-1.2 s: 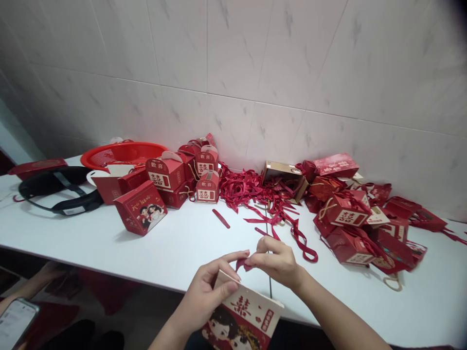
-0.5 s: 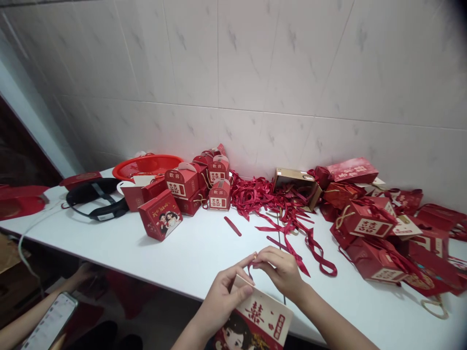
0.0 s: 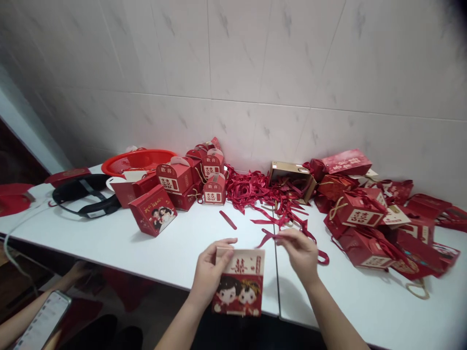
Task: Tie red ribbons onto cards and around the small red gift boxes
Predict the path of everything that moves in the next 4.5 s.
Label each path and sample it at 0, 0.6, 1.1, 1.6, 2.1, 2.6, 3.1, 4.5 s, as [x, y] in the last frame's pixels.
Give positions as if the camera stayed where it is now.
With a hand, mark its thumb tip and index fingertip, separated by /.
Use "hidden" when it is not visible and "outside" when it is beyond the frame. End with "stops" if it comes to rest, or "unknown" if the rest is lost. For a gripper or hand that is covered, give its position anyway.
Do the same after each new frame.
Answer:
red and cream gift box with cartoon couple: [239, 283] [243, 266] [242, 265] [249, 265] [242, 281] [251, 280] [252, 278] [252, 275]
short red handle strap: [266, 238] [232, 273] [239, 278] [231, 272] [219, 268] [227, 284] [231, 286] [243, 308]
left hand: [234, 251]/[234, 254] [237, 250]/[237, 254] [242, 271]/[233, 249] [222, 281]/[227, 278] [215, 265]/[210, 256] [231, 276]/[233, 276] [236, 280]/[240, 280] [248, 305]/[245, 276]
right hand: [278, 240]/[278, 239] [248, 254]/[245, 256] [245, 249]/[253, 246] [252, 251]/[262, 252] [241, 297]/[250, 292] [250, 289]/[256, 290] [250, 285]/[257, 282] [254, 289]/[263, 302]

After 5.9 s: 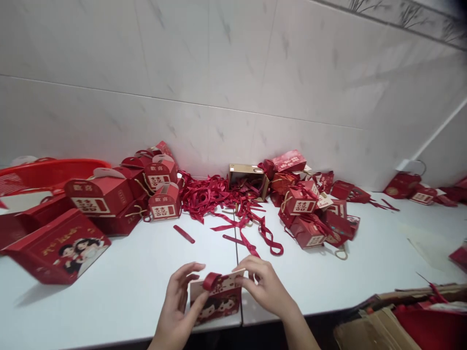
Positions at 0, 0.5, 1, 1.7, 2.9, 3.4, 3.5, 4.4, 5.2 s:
red and cream gift box with cartoon couple: [217, 297] [333, 159] hidden hidden hidden hidden hidden hidden hidden
gold handle strap: hidden hidden hidden hidden hidden [212, 221] [210, 224] [204, 225] [207, 232]
left hand: [199, 286]/[191, 267] [207, 282]/[202, 266] [160, 247]/[159, 235] [218, 237]/[221, 232] [179, 220]/[179, 221] [204, 192]/[206, 194] [201, 195]/[203, 199] [204, 208]/[209, 207] [205, 207]/[204, 212]
right hand: [240, 277]/[234, 275] [347, 177]/[360, 165] [257, 270]/[253, 268] [257, 271]/[253, 272] [232, 204]/[234, 202] [214, 201]/[210, 203] [209, 208]/[205, 207] [207, 216]/[205, 210] [207, 218]/[208, 210]

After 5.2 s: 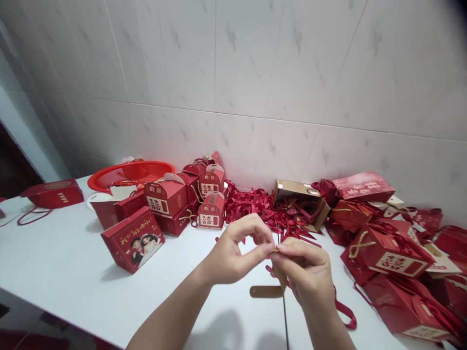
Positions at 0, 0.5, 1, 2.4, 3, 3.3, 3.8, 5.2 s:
gold handle strap: [277, 286] [278, 281] [285, 293] [271, 256] [284, 236] [278, 232] [242, 257] [252, 253]
red gift box with wedding couple portrait: [134, 240] [134, 240] hidden [272, 254] [289, 247] [291, 249] [253, 277] [277, 260]
left hand: [275, 246]/[273, 252] [230, 212]/[226, 195] unknown
right hand: [273, 259]/[279, 251] [279, 251]/[285, 246] [290, 259]/[296, 252] [278, 237]/[283, 234] [293, 236]/[303, 242] [297, 237]/[305, 237] [254, 298]/[264, 286] [269, 266]/[279, 262]

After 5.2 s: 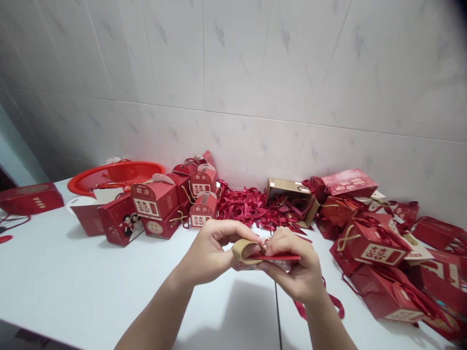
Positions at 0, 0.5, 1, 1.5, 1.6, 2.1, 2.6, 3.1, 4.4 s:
gold handle strap: [242, 252] [249, 262] [251, 257] [259, 266] [261, 265] [267, 262] [264, 243] [266, 235] hidden
red gift box with wedding couple portrait: [266, 258] [269, 255] [265, 255] [267, 251] [268, 251] [272, 251] [263, 263] [265, 262] [403, 198]
left hand: [263, 252]/[263, 247] [260, 256]/[269, 257] [252, 250]/[269, 250] [259, 252]/[268, 247] [260, 252]/[270, 244] [260, 251]/[269, 240] [256, 245]/[264, 228] [258, 242]/[263, 233] [207, 224]/[202, 204]
right hand: [259, 264]/[268, 259] [262, 260]/[271, 249] [260, 254]/[266, 254] [267, 250]/[269, 250] [268, 251]/[270, 250] [271, 249]/[275, 248] [265, 250]/[260, 242] [265, 249]/[269, 256] [366, 211]/[383, 200]

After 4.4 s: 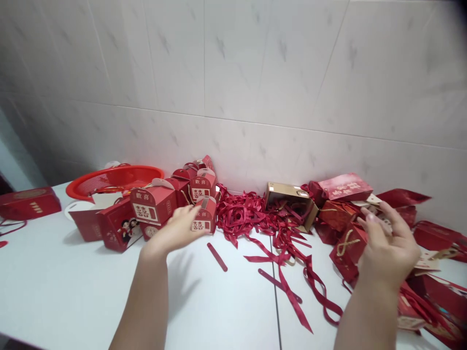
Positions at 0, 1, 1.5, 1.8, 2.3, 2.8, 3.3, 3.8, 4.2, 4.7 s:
red gable-top gift box with white handles: [154, 203] [150, 202] [155, 210] [189, 216] [240, 244] [252, 253] [250, 256] [249, 259] [249, 261] [260, 258]
long red satin ribbon: [279, 267] [279, 267] [279, 267] [257, 252] [293, 253] [299, 268] [273, 269] [272, 268] [269, 266] [271, 248]
left hand: [207, 230]/[202, 209] [142, 199]/[128, 197] [128, 193]/[130, 195] [177, 194]/[180, 196] [245, 222]/[245, 229] [246, 243]/[263, 242] [252, 245]/[253, 253] [252, 248]/[255, 254] [255, 243]/[256, 253] [255, 222]/[256, 211]
right hand: [364, 217]/[381, 206] [351, 221]/[353, 214] [275, 236]/[270, 236] [249, 257]/[252, 257] [341, 219]/[345, 219] [349, 253]/[358, 247] [264, 246]/[269, 248] [258, 245]/[264, 248] [257, 246]/[259, 247] [266, 232]/[264, 233]

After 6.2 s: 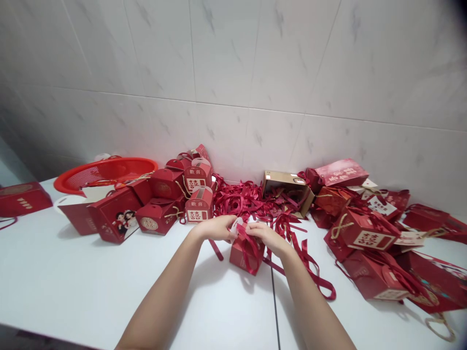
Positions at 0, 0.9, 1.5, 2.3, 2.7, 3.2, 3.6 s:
red gable-top gift box with white handles: [247, 251] [249, 254] [249, 254] [249, 270] stops
long red satin ribbon: [250, 246] [252, 245] [253, 237] [261, 250] [259, 248] [255, 255] [260, 255]
left hand: [236, 239]/[240, 231] [243, 224]/[237, 229] [239, 225]/[238, 227] [229, 248]/[223, 252] [216, 255]/[224, 257] [216, 264]/[225, 261] [216, 275]/[218, 276]
right hand: [245, 234]/[249, 239] [244, 230]/[251, 236] [271, 244]/[268, 244] [281, 248]/[291, 252] [275, 249]/[286, 251] [270, 259]/[278, 262] [281, 254]/[284, 266]

